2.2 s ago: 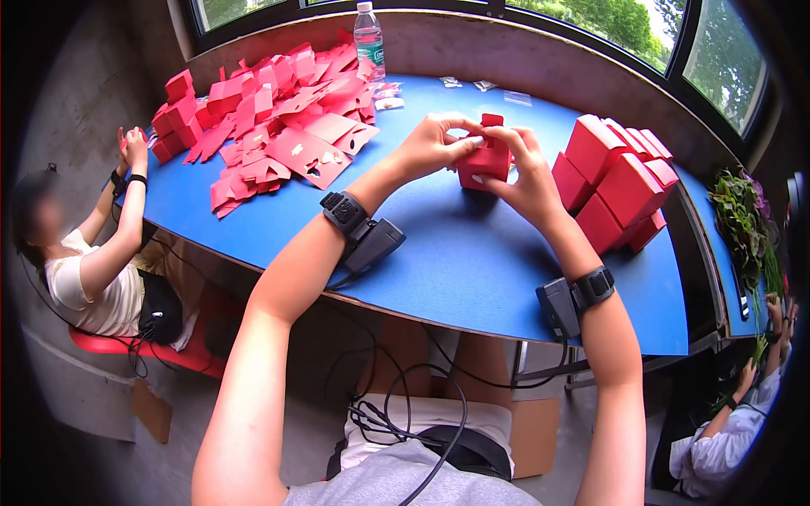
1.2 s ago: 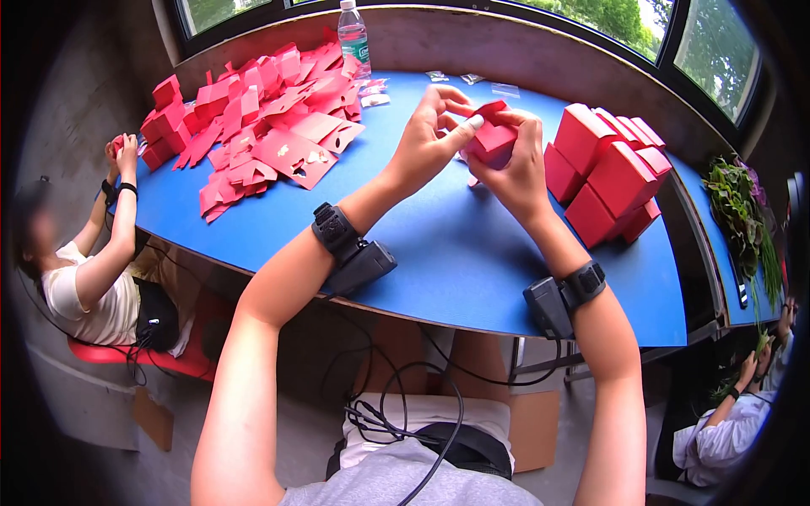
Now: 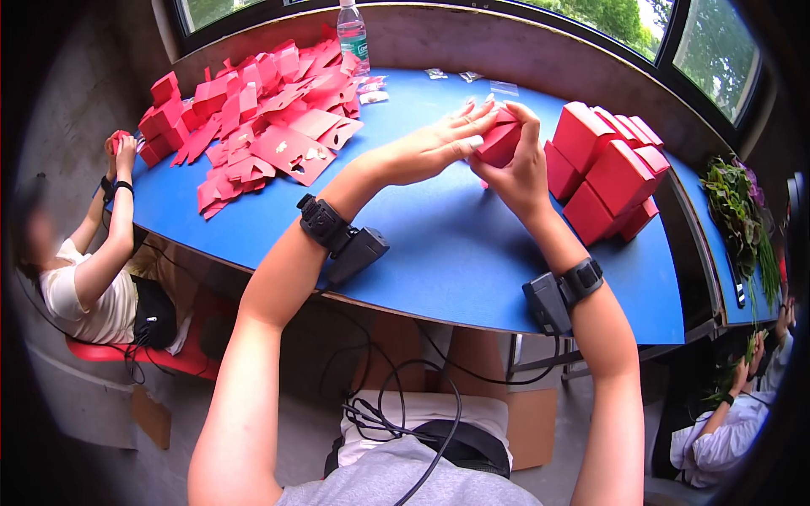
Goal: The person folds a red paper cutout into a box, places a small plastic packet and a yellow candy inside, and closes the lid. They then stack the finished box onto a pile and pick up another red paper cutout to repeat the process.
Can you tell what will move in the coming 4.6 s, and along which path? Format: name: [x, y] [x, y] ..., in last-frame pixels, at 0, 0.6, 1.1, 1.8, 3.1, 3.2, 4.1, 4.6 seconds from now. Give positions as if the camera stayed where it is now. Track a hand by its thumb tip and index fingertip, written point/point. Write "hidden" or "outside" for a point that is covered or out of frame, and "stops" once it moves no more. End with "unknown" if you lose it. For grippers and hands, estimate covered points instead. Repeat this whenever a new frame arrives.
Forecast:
red paper box: [499, 139] [495, 145] [492, 161] [473, 161] [468, 166] stops
small packet with brownish contents: hidden hidden hidden hidden hidden hidden [390, 79] [474, 155]
left hand: [477, 146]/[498, 117] [479, 133]/[482, 122] [479, 190]/[508, 134] [471, 190]/[494, 129] [464, 193]/[467, 124] [457, 190]/[462, 118] [386, 95]/[394, 92] [479, 142]/[478, 141]
right hand: [467, 152]/[510, 105] [526, 114]/[489, 117] [512, 122]/[478, 126] [502, 128]/[463, 167] [451, 179]/[467, 126] [451, 180]/[465, 129] [452, 193]/[470, 137] [457, 190]/[472, 139]

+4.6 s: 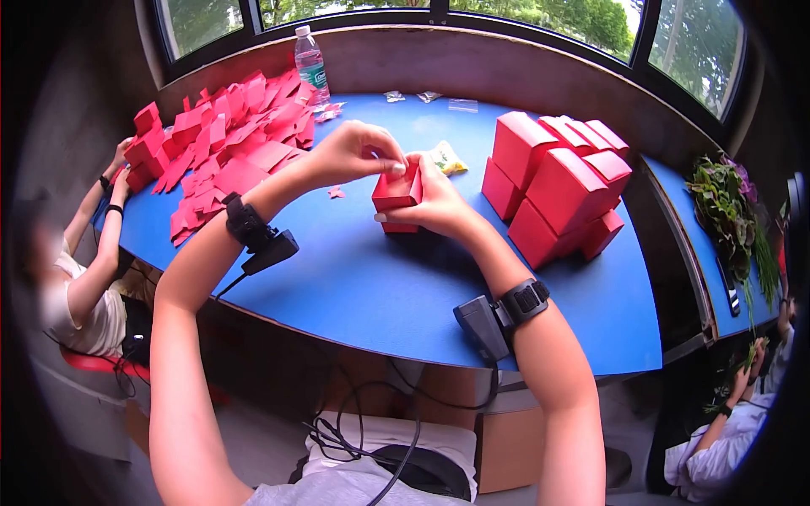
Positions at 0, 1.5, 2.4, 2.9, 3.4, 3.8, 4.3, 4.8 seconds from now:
small packet with brownish contents: [396, 181] [397, 198] [397, 198] hidden hidden hidden hidden hidden
clear plastic packets with white contents: [329, 111] [337, 106] [373, 138] [397, 167] [389, 172] [397, 177] stops
left hand: [399, 168]/[402, 166] [339, 114]/[338, 101] [378, 129]/[372, 129] [395, 163]/[388, 155] [391, 169]/[386, 159] [397, 199]/[400, 138] [398, 173]/[396, 166] [386, 164]/[389, 160]

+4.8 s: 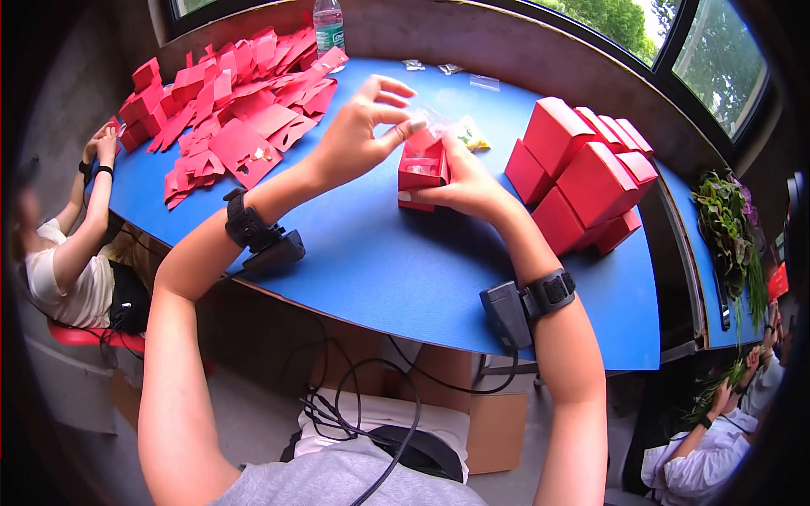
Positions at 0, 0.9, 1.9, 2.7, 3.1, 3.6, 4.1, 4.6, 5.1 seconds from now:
red paper box: [421, 173] [422, 175] [424, 166] [423, 179] [422, 176] [418, 166] [413, 170] [392, 174] [394, 174]
clear plastic packets with white contents: [424, 143] hidden [421, 167] hidden hidden hidden hidden hidden hidden
small clear packet with yellowish contents: [414, 65] [414, 65] [414, 67] [423, 158] [421, 164] [414, 151] hidden hidden hidden
left hand: [420, 132]/[422, 128] [406, 169]/[415, 167] [411, 72]/[419, 64] [408, 142]/[421, 138] [412, 157]/[420, 128] [414, 128]/[408, 83] [411, 147]/[415, 106] [405, 147]/[428, 142] [406, 172]/[429, 158]
right hand: [406, 197]/[425, 139] [404, 200]/[416, 141] [410, 201]/[429, 134] [416, 211]/[422, 139] [413, 213]/[419, 135] [430, 158]/[444, 115] [421, 154]/[478, 112] [409, 166]/[405, 152] [435, 165]/[420, 153]

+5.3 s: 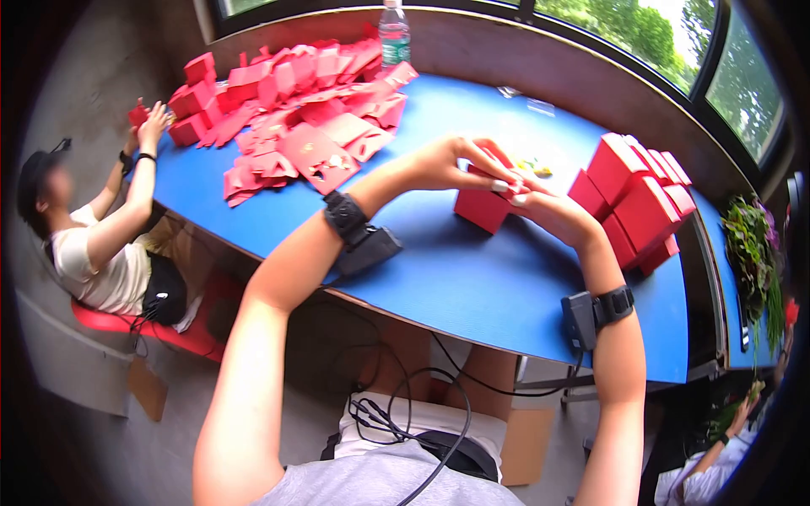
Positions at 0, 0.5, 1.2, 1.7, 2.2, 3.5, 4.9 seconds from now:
red paper box: [486, 194] [485, 201] [597, 188] [690, 147] [685, 168] [684, 161] [684, 161]
left hand: [497, 195]/[517, 184] [482, 206]/[504, 198] [612, 196]/[611, 154] [711, 154]/[698, 111] [709, 166]/[688, 119] [294, 74]/[262, 82] [420, 108]/[390, 85]
right hand: [517, 197]/[500, 171] [501, 226]/[491, 187] [485, 227]/[475, 202] [486, 229]/[480, 200] [485, 232]/[479, 197] [490, 217]/[477, 199] [488, 196]/[487, 176]

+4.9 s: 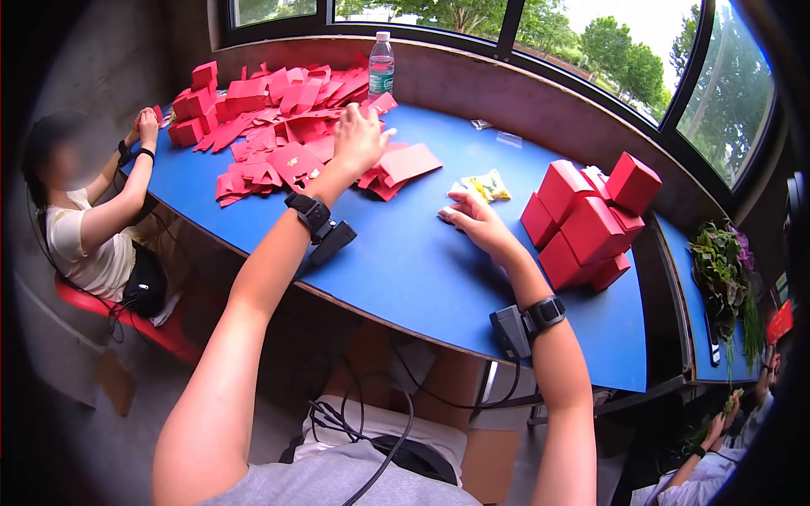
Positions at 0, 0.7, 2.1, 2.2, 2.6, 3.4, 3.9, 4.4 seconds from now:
red paper box: [408, 162] [405, 156] [469, 174] [466, 174] [468, 169] [470, 180] [474, 177] [464, 177]
left hand: [393, 135]/[369, 112] [406, 182]/[389, 134] [451, 154]/[462, 157] [451, 156]/[462, 158] [444, 146]/[456, 148] [460, 156]/[474, 148] [468, 190]/[471, 183] [459, 161]/[460, 159]
right hand: [445, 212]/[447, 197] [436, 227]/[432, 223] [451, 197]/[495, 142] [453, 197]/[489, 145] [467, 185]/[491, 147] [471, 185]/[478, 164] [471, 185]/[488, 168] [487, 172]/[497, 164]

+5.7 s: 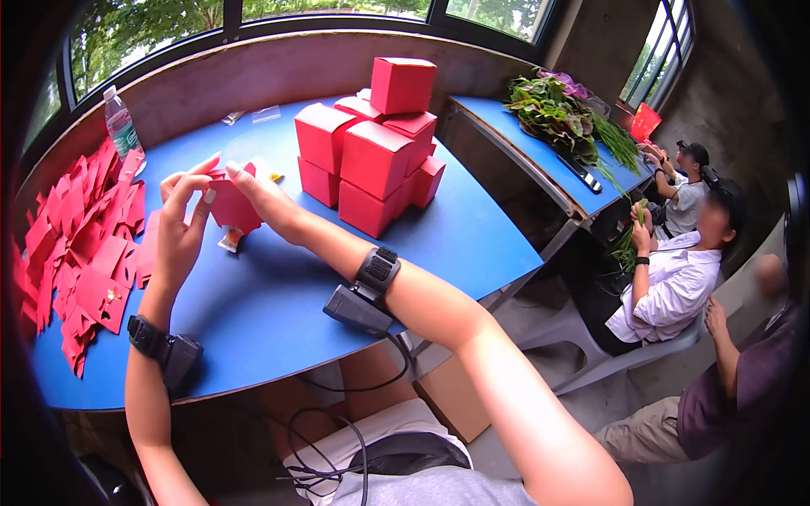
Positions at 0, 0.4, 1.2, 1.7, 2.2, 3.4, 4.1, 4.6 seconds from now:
red paper box: [234, 201] [230, 194] [209, 192] [221, 192] [220, 204] stops
left hand: [214, 196]/[214, 185] [212, 193]/[211, 181] [184, 179]/[195, 167] [198, 188]/[204, 185] [197, 193]/[205, 194] [209, 196]/[201, 192] [202, 188]/[202, 180] [205, 191]/[201, 166]
right hand: [236, 165]/[226, 184] [228, 182]/[229, 159] [219, 184]/[217, 174] [224, 184]/[224, 164] [222, 222]/[213, 167] [222, 237]/[223, 166] stops

